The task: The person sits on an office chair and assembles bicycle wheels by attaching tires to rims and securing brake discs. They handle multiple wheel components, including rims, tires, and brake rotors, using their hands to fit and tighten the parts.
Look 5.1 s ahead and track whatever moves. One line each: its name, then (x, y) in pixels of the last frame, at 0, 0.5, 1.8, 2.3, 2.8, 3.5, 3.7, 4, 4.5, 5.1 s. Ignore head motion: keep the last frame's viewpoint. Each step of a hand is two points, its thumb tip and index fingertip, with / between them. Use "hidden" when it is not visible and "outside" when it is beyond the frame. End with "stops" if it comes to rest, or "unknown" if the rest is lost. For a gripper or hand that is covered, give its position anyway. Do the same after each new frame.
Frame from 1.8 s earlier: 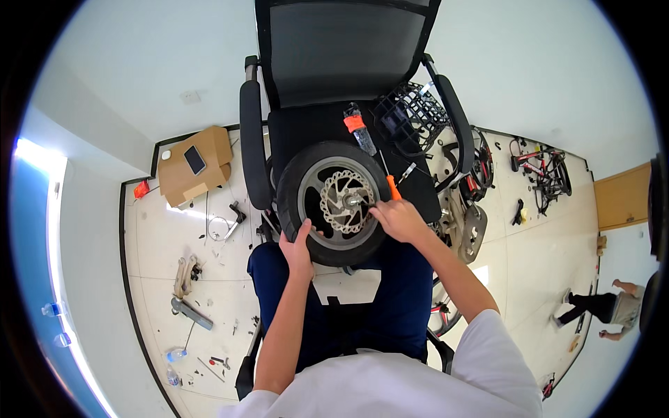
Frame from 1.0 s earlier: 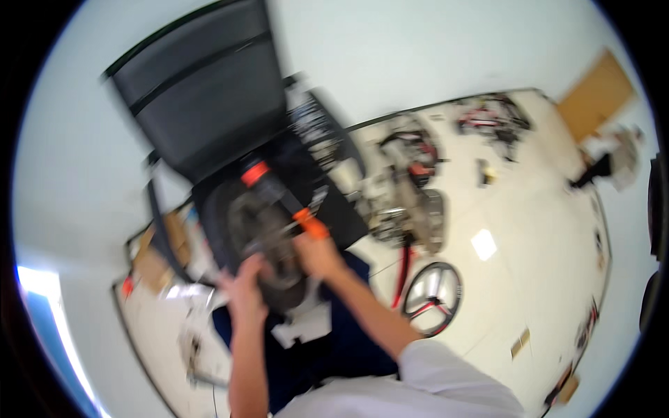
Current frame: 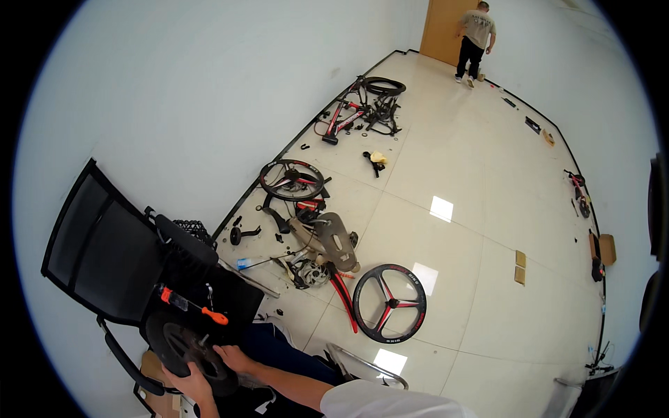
small wheel with black tire and brake disc: (190, 353) (192, 361) (201, 366) (202, 364) (198, 347) (194, 372) (194, 365) (198, 369) (194, 372) (190, 377)
left hand: (187, 362)/(164, 359) (202, 374)/(182, 375) (216, 383)/(194, 385) (218, 383)/(196, 386) (215, 373)/(199, 376) (206, 390)/(185, 397) (210, 388)/(185, 391) (211, 386)/(190, 388) (206, 390)/(188, 391) (191, 394)/(180, 395)
right hand: (214, 346)/(216, 352) (228, 360)/(227, 359) (228, 349)/(242, 360) (230, 350)/(245, 360) (236, 349)/(237, 349) (217, 360)/(229, 366) (224, 359)/(229, 359) (224, 353)/(236, 360) (214, 354)/(220, 357) (216, 355)/(225, 360)

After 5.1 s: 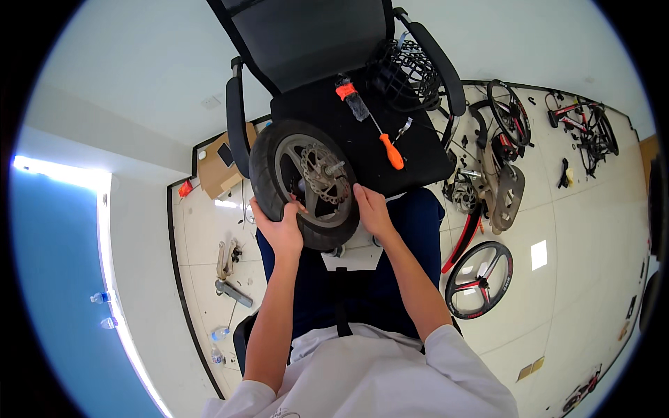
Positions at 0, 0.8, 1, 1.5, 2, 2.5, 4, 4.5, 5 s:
small wheel with black tire and brake disc: (306, 184) (321, 185) (326, 188) (326, 186) (311, 180) (305, 179) (310, 181) (316, 181) (327, 181)
left hand: (293, 203)/(276, 194) (332, 211)/(316, 200) (338, 222)/(322, 211) (330, 217)/(316, 207) (307, 204)/(302, 197) (290, 201)/(289, 196) (303, 212)/(299, 202) (319, 212)/(312, 200) (338, 213)/(321, 203)
right hand: (356, 186)/(355, 197) (365, 185)/(367, 201) (362, 191)/(369, 206) (368, 188)/(368, 200) (350, 175)/(350, 179) (339, 175)/(343, 178) (344, 184)/(347, 186) (359, 188)/(362, 195) (368, 187)/(368, 201)

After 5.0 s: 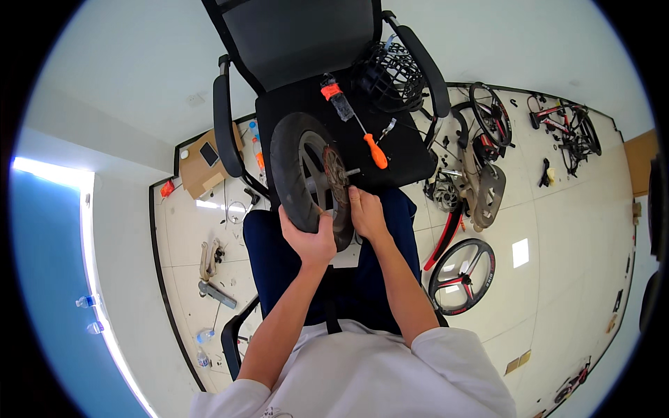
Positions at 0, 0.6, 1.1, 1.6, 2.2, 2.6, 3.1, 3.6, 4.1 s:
small wheel with black tire and brake disc: (311, 180) (318, 181) (322, 180) (314, 180) (304, 181) (302, 180) (302, 180) (305, 183) (305, 202)
small black hex key: hidden hidden hidden hidden hidden hidden hidden (373, 194) (347, 202)
left hand: (324, 211)/(306, 201) (330, 210)/(308, 196) (336, 212)/(308, 192) (322, 212)/(304, 197) (305, 213)/(298, 202) (297, 210)/(292, 200) (291, 212)/(289, 204) (298, 221)/(292, 209) (275, 218)/(286, 210)
right hand: (352, 186)/(352, 200) (356, 186)/(356, 206) (360, 187)/(359, 209) (352, 186)/(355, 205) (342, 186)/(344, 193) (336, 184)/(340, 188) (354, 171)/(354, 183) (383, 182)/(382, 208) (349, 194)/(348, 212)

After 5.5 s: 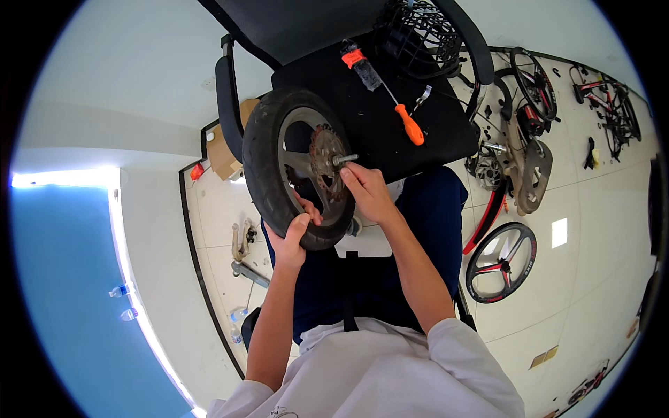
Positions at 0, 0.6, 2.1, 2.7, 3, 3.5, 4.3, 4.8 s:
small wheel with black tire and brake disc: (300, 167) (296, 164) (292, 152) (301, 154) (306, 159) (322, 160) (297, 154) (291, 188)
small black hex key: hidden hidden hidden hidden hidden hidden (350, 155) (347, 185)
left hand: (306, 217)/(299, 196) (289, 212)/(291, 186) (266, 171)/(278, 164) (291, 179)/(294, 168) (309, 188)/(306, 178) (328, 199)/(325, 184) (267, 191)/(282, 172) (260, 210)/(276, 200)
right hand: (342, 171)/(347, 182) (339, 171)/(342, 183) (326, 163)/(334, 161) (343, 163)/(348, 166) (350, 165)/(351, 169) (360, 169)/(361, 173) (351, 160)/(348, 169) (353, 186)/(350, 194)

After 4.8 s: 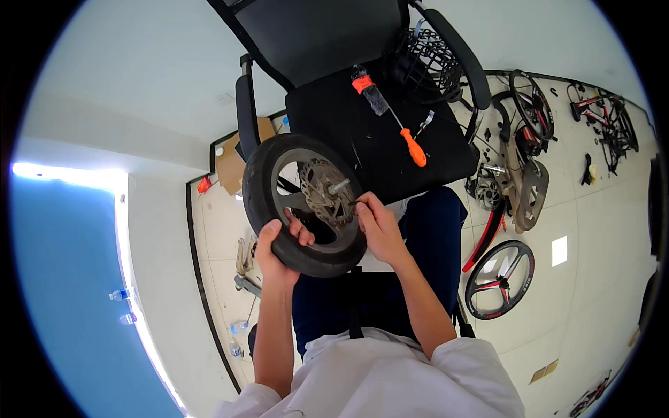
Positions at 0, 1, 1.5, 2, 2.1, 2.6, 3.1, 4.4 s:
small wheel with black tire and brake disc: (305, 204) (309, 187) (308, 186) (329, 184) (330, 184) (330, 180) (343, 183) (336, 204)
small black hex key: (355, 203) (346, 186) (345, 186) hidden hidden hidden hidden hidden
left hand: (276, 222)/(290, 214) (316, 234)/(313, 212) (318, 234)/(314, 211) (354, 237)/(346, 229) (354, 234)/(345, 220) (347, 206)/(325, 190) (355, 191)/(320, 170) (340, 232)/(311, 215)
right hand: (360, 204)/(357, 212) (349, 187)/(346, 196) (348, 188)/(347, 185) (370, 185)/(363, 201) (370, 184)/(362, 198) (370, 177)/(365, 196) (377, 188)/(370, 209) (371, 209)/(365, 226)

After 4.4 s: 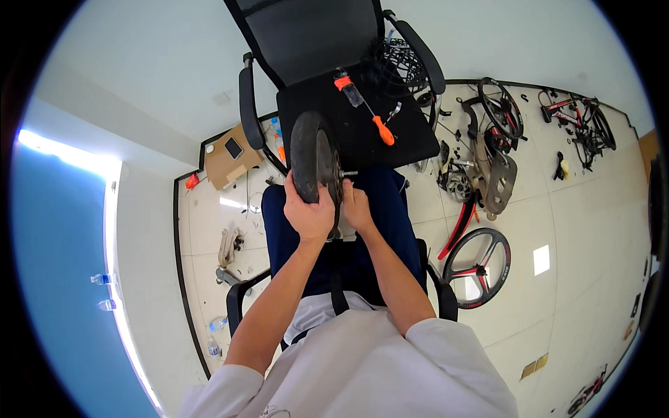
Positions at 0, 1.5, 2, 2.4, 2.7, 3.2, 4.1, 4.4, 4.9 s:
small wheel with black tire and brake disc: (316, 169) (319, 167) (322, 166) (319, 162) (323, 168) (332, 151) (350, 156) (337, 149) (315, 151)
left hand: (318, 183)/(295, 168) (324, 183)/(303, 169) (325, 187)/(303, 174) (327, 190)/(303, 172) (329, 188)/(308, 174) (347, 165)/(318, 142) (370, 171)/(337, 134) (345, 151)/(319, 127) (319, 154)/(299, 140)
right hand: (346, 180)/(342, 199) (345, 180)/(342, 205) (346, 180)/(341, 209) (349, 180)/(344, 210) (353, 179)/(349, 209) (358, 169)/(351, 186) (383, 172)/(377, 186) (371, 160)/(365, 178) (342, 154)/(334, 172)

